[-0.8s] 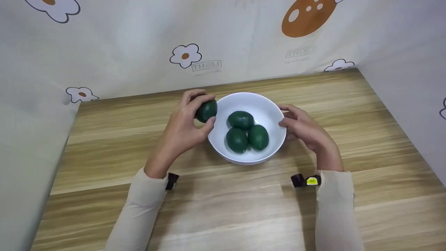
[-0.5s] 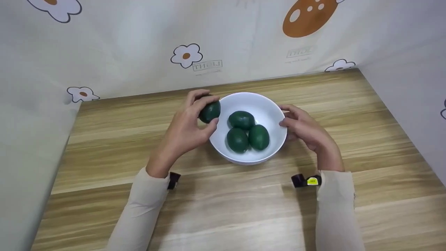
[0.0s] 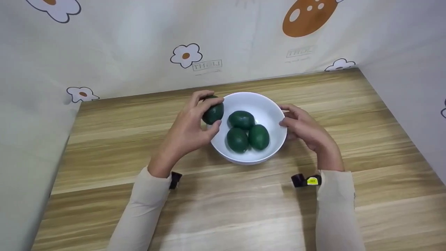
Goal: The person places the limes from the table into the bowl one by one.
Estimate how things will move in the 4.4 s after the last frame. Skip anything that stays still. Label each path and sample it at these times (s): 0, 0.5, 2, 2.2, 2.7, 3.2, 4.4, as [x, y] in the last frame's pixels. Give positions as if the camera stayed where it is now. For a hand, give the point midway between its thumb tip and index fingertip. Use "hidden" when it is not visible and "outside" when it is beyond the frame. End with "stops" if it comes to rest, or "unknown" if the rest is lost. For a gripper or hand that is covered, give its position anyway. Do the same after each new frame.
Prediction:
dark green lime: [213, 112] [215, 112] [223, 123] [229, 131] stops
left hand: [219, 114] [222, 115] [231, 115] [228, 114] [224, 110] [221, 110] [218, 113]

